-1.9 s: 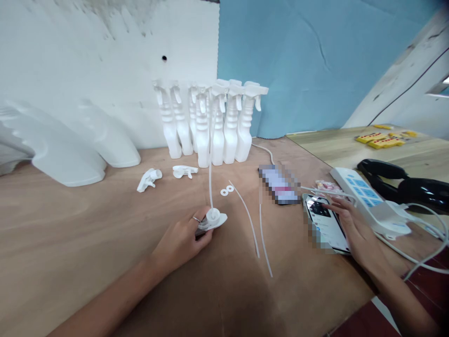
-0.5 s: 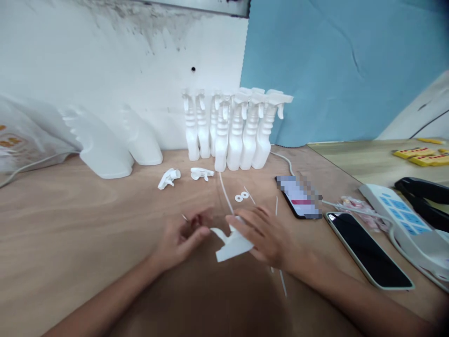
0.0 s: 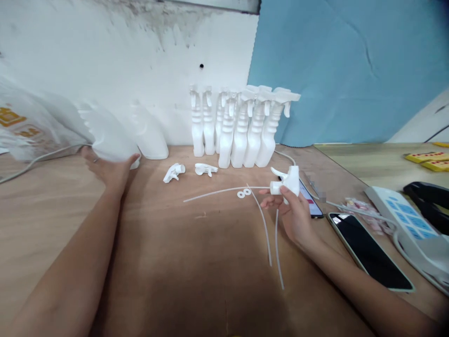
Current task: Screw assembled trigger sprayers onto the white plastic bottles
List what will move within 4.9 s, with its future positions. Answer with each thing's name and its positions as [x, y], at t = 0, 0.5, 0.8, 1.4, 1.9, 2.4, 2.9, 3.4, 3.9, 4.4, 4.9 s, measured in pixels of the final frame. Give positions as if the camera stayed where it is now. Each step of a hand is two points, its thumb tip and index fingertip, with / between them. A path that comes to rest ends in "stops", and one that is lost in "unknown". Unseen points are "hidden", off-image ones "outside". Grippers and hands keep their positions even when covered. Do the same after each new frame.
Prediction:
white trigger sprayer with dip tube: [288, 183] [310, 177] [318, 176] [318, 176] [311, 177] [314, 177] [266, 203] [266, 204] [266, 204] [266, 204] [269, 208]
white plastic bottle: [112, 139] [164, 185] [164, 186] [171, 190] [175, 192] [175, 192] [198, 212] [200, 216] [202, 216] [202, 216] [202, 220]
left hand: [133, 155]/[85, 147] [159, 199]/[143, 170] [159, 201]/[147, 172] [162, 205]/[159, 176] [164, 206]/[162, 177] [165, 206]/[161, 176] [183, 226]/[193, 199] [184, 230]/[196, 202] [186, 232]/[198, 203] [185, 231]/[197, 203] [186, 233]/[201, 208]
right hand: [280, 187]/[275, 189] [309, 177]/[299, 182] [315, 177]/[308, 181] [314, 179]/[309, 182] [310, 181]/[306, 184] [311, 180]/[307, 183] [256, 210]/[252, 201] [256, 214]/[256, 198] [255, 209]/[259, 197] [252, 213]/[256, 195] [251, 214]/[260, 223]

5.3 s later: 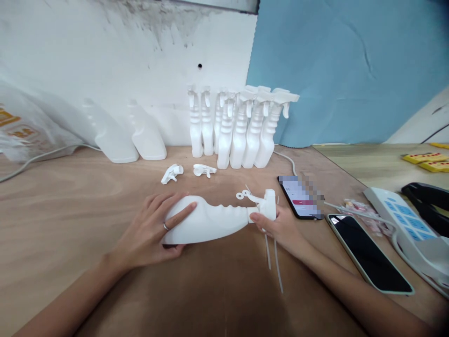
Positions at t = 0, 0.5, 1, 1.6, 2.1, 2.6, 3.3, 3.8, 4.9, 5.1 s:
white trigger sprayer with dip tube: [265, 206] [258, 213] [254, 216] [255, 218] [230, 129] [78, 4] [206, 96] stops
white trigger sprayer head: [204, 170] [204, 170] [204, 170] [204, 170] [206, 170] [207, 170] [210, 200] [210, 200] [224, 214] [226, 218]
white trigger sprayer head: [171, 173] [171, 173] [171, 173] [171, 173] [171, 175] [171, 176] [178, 213] stops
white plastic bottle: [199, 220] [183, 224] [180, 224] [180, 227] [175, 186] [128, 121] [207, 148] stops
small white ring gasket: [239, 196] [239, 196] [239, 196] [239, 196] [239, 196] [239, 196] [239, 196] [239, 196] [239, 203] [233, 208]
left hand: [182, 234]/[197, 204] [233, 235]/[241, 197] [232, 232]/[233, 206] [232, 234]/[238, 210] [192, 174]/[179, 167] [129, 123]/[113, 126] [212, 139]/[203, 134] [217, 164]/[209, 160] [215, 222]/[224, 206] [222, 228]/[227, 207]
right hand: [248, 212]/[261, 223] [240, 221]/[244, 221] [239, 227]/[246, 229] [239, 228]/[240, 228] [237, 196]/[226, 186] [169, 194]/[170, 173] [244, 227]/[235, 213] [247, 211]/[239, 201] [248, 205]/[241, 202] [245, 212]/[233, 208]

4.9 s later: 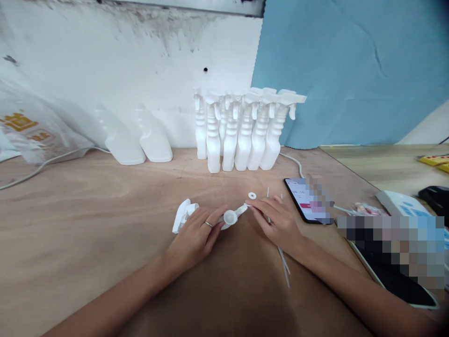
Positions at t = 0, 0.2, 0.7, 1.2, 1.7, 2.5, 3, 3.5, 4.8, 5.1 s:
white trigger sprayer head: [230, 217] [232, 221] [228, 221] [229, 222] [232, 224] [231, 224] [230, 225] [229, 226] [281, 193] [304, 181]
white plastic bottle: [155, 139] [155, 139] [155, 139] [155, 139] [155, 139] [155, 139] [155, 139] [155, 139] [156, 137] [177, 155]
thin white dip tube: [281, 253] [281, 253] [281, 253] [281, 253] [281, 253] [243, 226] [277, 165] [259, 189] [220, 197] [249, 174]
small white ring gasket: [245, 206] [240, 211] [229, 219] hidden hidden hidden hidden hidden hidden hidden
left hand: [221, 224]/[230, 208] [228, 231]/[233, 209] [222, 230]/[230, 214] [228, 230]/[231, 222] [222, 229]/[231, 219] [224, 230]/[231, 213] [225, 230]/[233, 213] [225, 230]/[232, 215] [170, 137]/[140, 124] [184, 170]/[175, 139]
right hand: [254, 208]/[247, 204] [251, 215]/[239, 210] [240, 226]/[228, 216] [239, 222]/[231, 221] [254, 211]/[243, 199] [273, 197]/[262, 197] [231, 212]/[236, 218] [231, 216]/[236, 225] [280, 196]/[279, 190] [304, 184]/[307, 182]

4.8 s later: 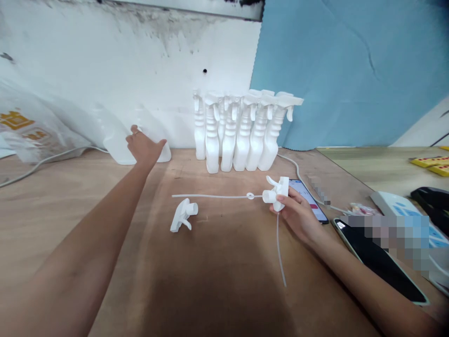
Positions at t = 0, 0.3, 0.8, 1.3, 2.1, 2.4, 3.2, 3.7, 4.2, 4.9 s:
white trigger sprayer head: [278, 194] [301, 182] [309, 182] [314, 181] [261, 214] [262, 215] [263, 215] [263, 216] [262, 215] [255, 228]
white plastic bottle: [154, 137] [175, 155] [157, 196] [154, 197] [189, 228] [191, 230] [194, 232] [193, 232] [192, 233] [174, 240]
thin white dip tube: [217, 197] [246, 174] [249, 182] [252, 180] hidden hidden hidden hidden hidden hidden
left hand: [168, 138]/[138, 124] [182, 170]/[173, 139] [173, 209]/[173, 185] [172, 210]/[173, 186] [195, 243]/[215, 221] [196, 242]/[216, 221] [198, 244]/[219, 221] [197, 245]/[218, 222] [194, 246]/[217, 221] [233, 249]/[240, 208]
right hand: [277, 196]/[276, 191] [301, 184]/[303, 182] [303, 183]/[311, 182] [308, 183]/[316, 182] [257, 222]/[256, 211] [251, 222]/[256, 211] [251, 220]/[255, 209] [247, 225]/[250, 225] [246, 223]/[247, 219] [237, 245]/[234, 232]

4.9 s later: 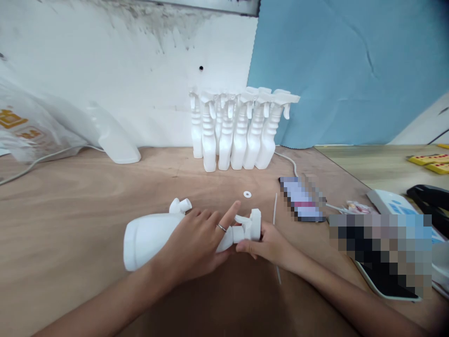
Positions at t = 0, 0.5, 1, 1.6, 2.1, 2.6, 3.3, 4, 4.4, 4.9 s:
white trigger sprayer head: [250, 227] [246, 227] [260, 210] [164, 104] [196, 101] stops
white trigger sprayer head: [179, 207] [179, 207] [179, 207] [179, 207] [179, 207] [179, 207] [215, 228] [225, 229] stops
white plastic bottle: [170, 240] [168, 242] [192, 233] [178, 156] [199, 152] stops
small white ring gasket: [247, 194] [247, 194] [247, 194] [247, 194] [246, 194] [247, 194] [245, 212] [229, 223] hidden hidden
left hand: [230, 247]/[237, 207] [225, 244]/[234, 215] [213, 243]/[212, 211] [179, 158]/[169, 146] [207, 153]/[192, 146] [200, 167]/[190, 157] [219, 256]/[225, 216] [223, 237]/[228, 218] [223, 238]/[233, 225] [223, 239]/[234, 229]
right hand: [234, 244]/[232, 231] [233, 247]/[234, 234] [247, 227]/[246, 217] [251, 211]/[244, 202] [244, 217]/[241, 199] [245, 218]/[242, 200] [250, 212]/[243, 211] [242, 237]/[227, 223] [235, 238]/[228, 230] [236, 236]/[230, 237]

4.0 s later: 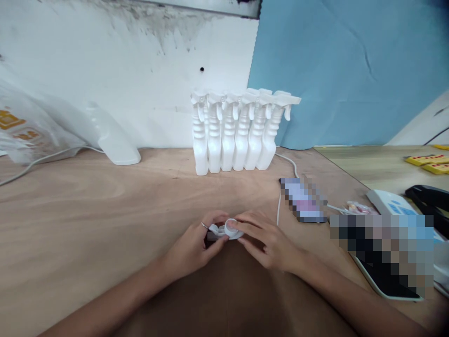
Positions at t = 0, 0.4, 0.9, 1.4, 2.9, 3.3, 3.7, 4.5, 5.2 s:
white trigger sprayer head: [228, 229] [227, 231] [229, 232] [225, 230] [224, 229] [223, 229] [222, 232] [223, 247] [254, 205]
thin white dip tube: [279, 211] [279, 211] [279, 211] [277, 232] [256, 168] [252, 167] [248, 195] [204, 192] [200, 216]
left hand: [224, 237]/[229, 218] [224, 239]/[234, 226] [224, 240]/[235, 229] [218, 237]/[228, 226] [218, 238]/[229, 215] [219, 237]/[229, 215] [221, 238]/[232, 225] [226, 247]/[223, 236] [139, 149]/[90, 148]
right hand: [243, 238]/[228, 224] [236, 239]/[229, 231] [237, 237]/[231, 237] [287, 207]/[274, 208] [227, 211]/[230, 219] [227, 212]/[229, 219] [226, 221]/[231, 229] [238, 247]/[215, 240] [251, 211]/[243, 205]

